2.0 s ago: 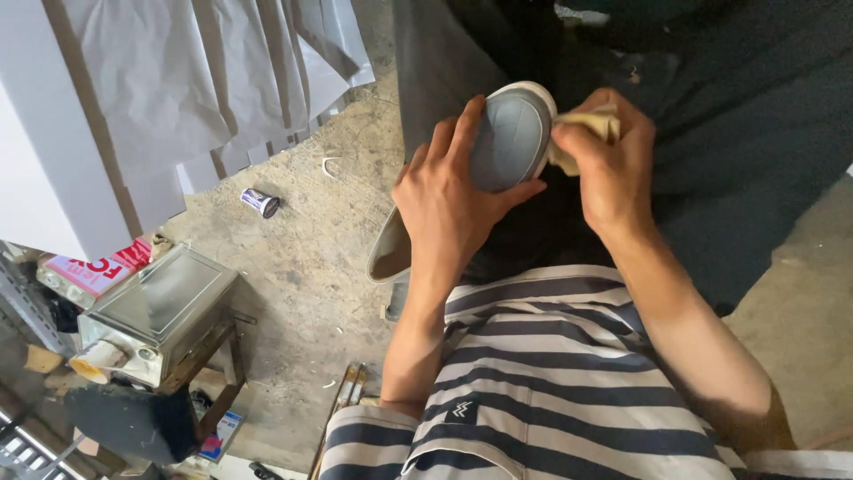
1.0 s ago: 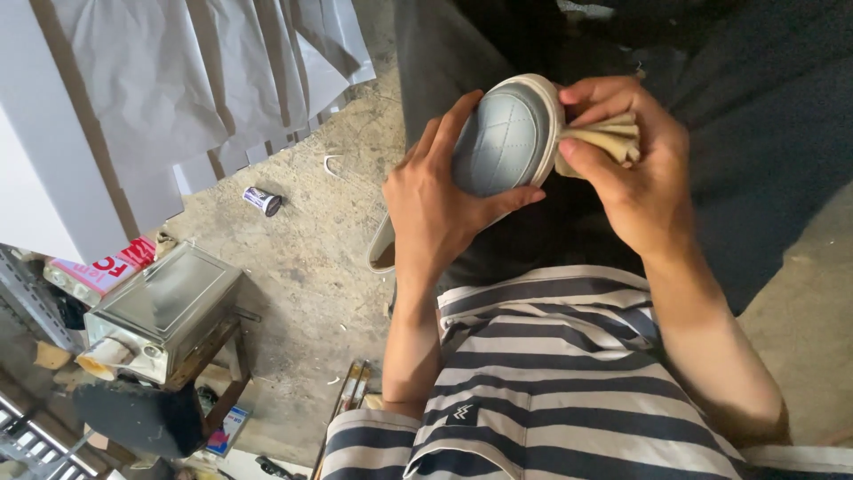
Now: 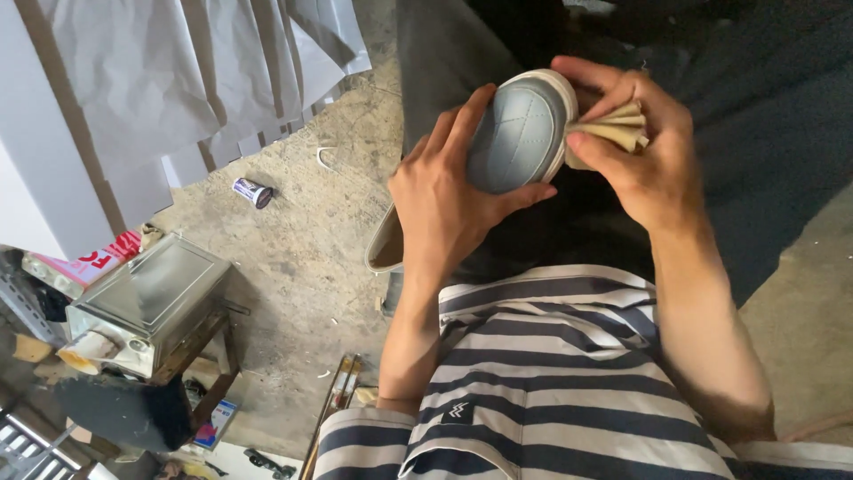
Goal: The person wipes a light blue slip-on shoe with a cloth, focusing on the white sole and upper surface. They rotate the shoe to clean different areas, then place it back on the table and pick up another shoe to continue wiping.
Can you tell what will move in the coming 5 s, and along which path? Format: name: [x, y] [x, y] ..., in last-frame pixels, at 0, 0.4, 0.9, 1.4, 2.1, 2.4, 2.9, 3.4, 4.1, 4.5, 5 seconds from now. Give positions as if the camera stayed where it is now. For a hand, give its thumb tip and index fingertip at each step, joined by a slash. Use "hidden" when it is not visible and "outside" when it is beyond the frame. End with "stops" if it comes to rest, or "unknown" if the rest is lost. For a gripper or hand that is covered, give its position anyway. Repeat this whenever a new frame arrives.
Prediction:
light blue slip-on shoe: [493, 160] [498, 162] [492, 160] [492, 157] [501, 162] [505, 178] [475, 200] [489, 220] stops
folded beige cloth: [610, 131] [617, 87] [603, 116] [634, 106] [618, 119] [631, 65] [630, 84] [723, 165] [656, 170] [694, 164] [666, 168]
left hand: [557, 186]/[486, 88] [558, 185]/[491, 91] [555, 180]/[486, 87] [559, 180]/[488, 87] [562, 184]/[495, 89] [572, 213]/[486, 99] [420, 253]/[426, 228] [469, 263]/[468, 251] [510, 268]/[491, 270] [493, 263]/[476, 245] [492, 268]/[463, 258]
right hand: [570, 134]/[590, 121] [575, 85]/[590, 81] [565, 121]/[580, 113] [597, 109]/[607, 91] [585, 118]/[598, 106] [601, 60]/[608, 48] [606, 82]/[606, 65] [687, 171]/[691, 146] [609, 178]/[629, 171] [654, 177]/[661, 161] [627, 188]/[642, 170]

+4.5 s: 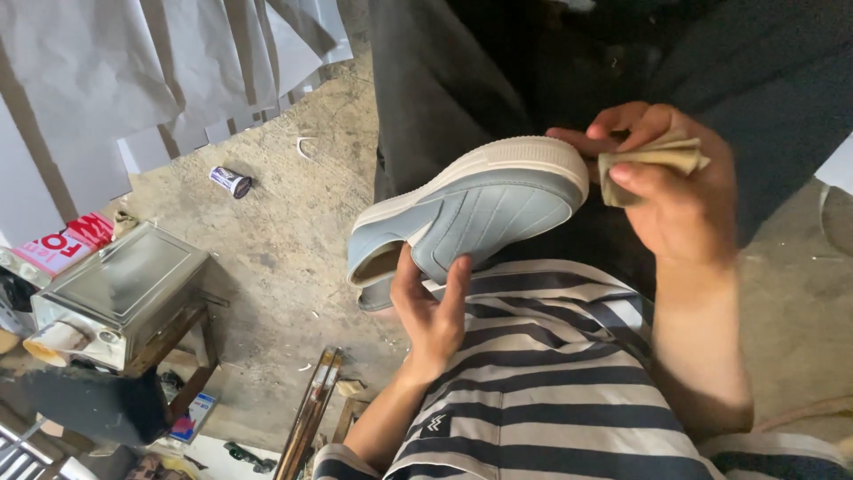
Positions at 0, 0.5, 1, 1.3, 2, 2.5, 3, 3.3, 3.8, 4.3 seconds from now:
light blue slip-on shoe: [460, 216] [463, 217] [474, 225] [563, 156] [617, 107] [603, 91] [594, 98] [601, 101] [591, 101] [596, 108]
folded beige cloth: [650, 161] [627, 165] [664, 205] [791, 286] [764, 257] [764, 235] [757, 241] [758, 255] [782, 205] [745, 261]
left hand: [459, 257]/[444, 239] [461, 262]/[432, 251] [474, 272]/[444, 251] [579, 180]/[525, 154] [648, 114]/[584, 128] [644, 105]/[572, 127] [640, 110]/[570, 125] [651, 110]/[582, 115] [645, 110]/[569, 142] [640, 116]/[574, 131]
right hand: [613, 174]/[620, 158] [591, 184]/[603, 166] [625, 213]/[636, 202] [726, 264]/[754, 256] [729, 229]/[752, 235] [723, 208]/[744, 219] [723, 218]/[746, 229] [720, 228]/[743, 236] [740, 186]/[765, 199] [708, 243]/[730, 247]

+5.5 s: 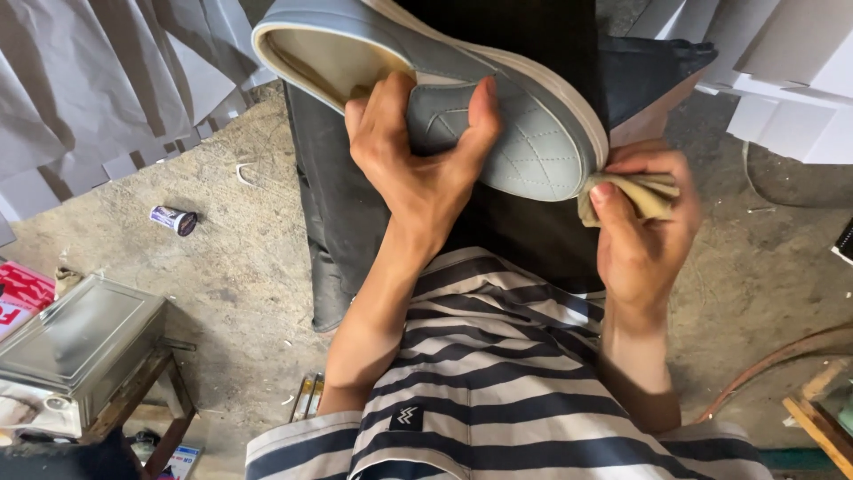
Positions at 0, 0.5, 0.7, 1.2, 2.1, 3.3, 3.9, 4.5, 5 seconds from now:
light blue slip-on shoe: [440, 83] [430, 87] [429, 86] [431, 85] [429, 96] [422, 95] [426, 112] [394, 104] [400, 116]
folded beige cloth: [634, 195] [634, 164] [605, 212] [609, 207] [625, 180] [606, 137] [633, 99] [494, 104] [532, 164]
left hand: [485, 86]/[428, 104] [476, 89]/[416, 89] [473, 88]/[416, 95] [471, 91]/[416, 97] [472, 75]/[420, 103] [459, 97]/[411, 90] [451, 133]/[390, 117] [447, 160]/[375, 145] [447, 172]/[382, 164]
right hand: [599, 181]/[615, 179] [597, 152]/[616, 149] [583, 189]/[595, 186] [583, 182]/[596, 185] [595, 159]/[605, 158] [572, 126]/[592, 127] [588, 84]/[610, 79] [458, 102]/[478, 102] [485, 157]/[503, 152]

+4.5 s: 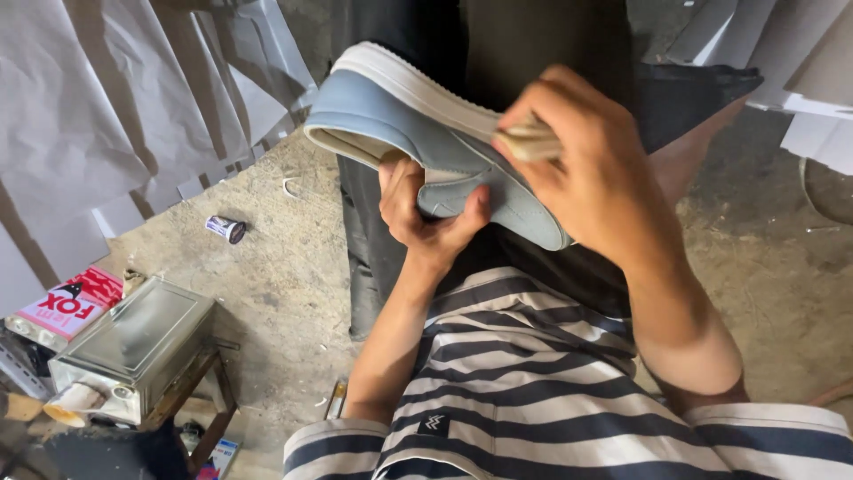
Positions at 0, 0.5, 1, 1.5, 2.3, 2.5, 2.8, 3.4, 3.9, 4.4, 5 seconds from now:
light blue slip-on shoe: [437, 140] [442, 151] [437, 177] [426, 176] [413, 158] [414, 159] [416, 157] [415, 159] [413, 154] [416, 157] [405, 179]
folded beige cloth: [530, 143] [567, 198] [619, 267] [552, 258] [545, 197] [570, 221] [563, 209] [568, 203] [568, 189] [575, 202] [530, 256]
left hand: [485, 190]/[419, 177] [485, 201]/[425, 194] [452, 227]/[435, 223] [457, 203]/[440, 205] [458, 183]/[427, 212] [457, 184]/[426, 213] [458, 178]/[429, 210] [459, 178]/[427, 210] [460, 174]/[430, 204] [460, 173]/[427, 207] [410, 218]/[427, 228]
right hand: [496, 141]/[516, 142] [521, 191]/[539, 186] [577, 271]/[584, 255] [517, 242]/[526, 235] [517, 195]/[524, 190] [536, 211]/[544, 210] [532, 205]/[536, 204] [536, 197]/[540, 198] [539, 188]/[550, 192] [542, 194]/[552, 200] [498, 250]/[502, 240]

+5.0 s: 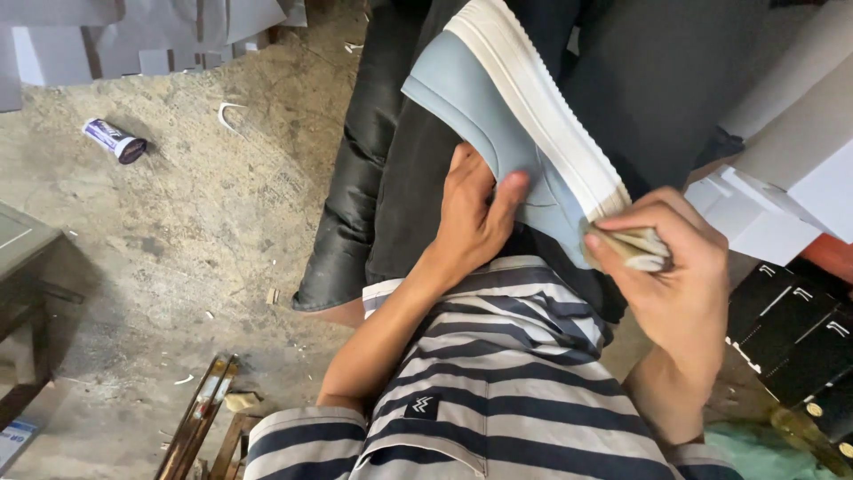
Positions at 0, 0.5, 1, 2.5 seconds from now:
light blue slip-on shoe: [517, 136] [509, 138] [624, 263] hidden
folded beige cloth: [632, 247] [569, 263] [793, 291] [652, 108]
left hand: [522, 178]/[508, 196] [496, 167]/[491, 194] [588, 310]/[512, 304] unknown
right hand: [589, 235]/[602, 225] [558, 253]/[550, 245] [749, 289]/[769, 259] [650, 90]/[642, 82]

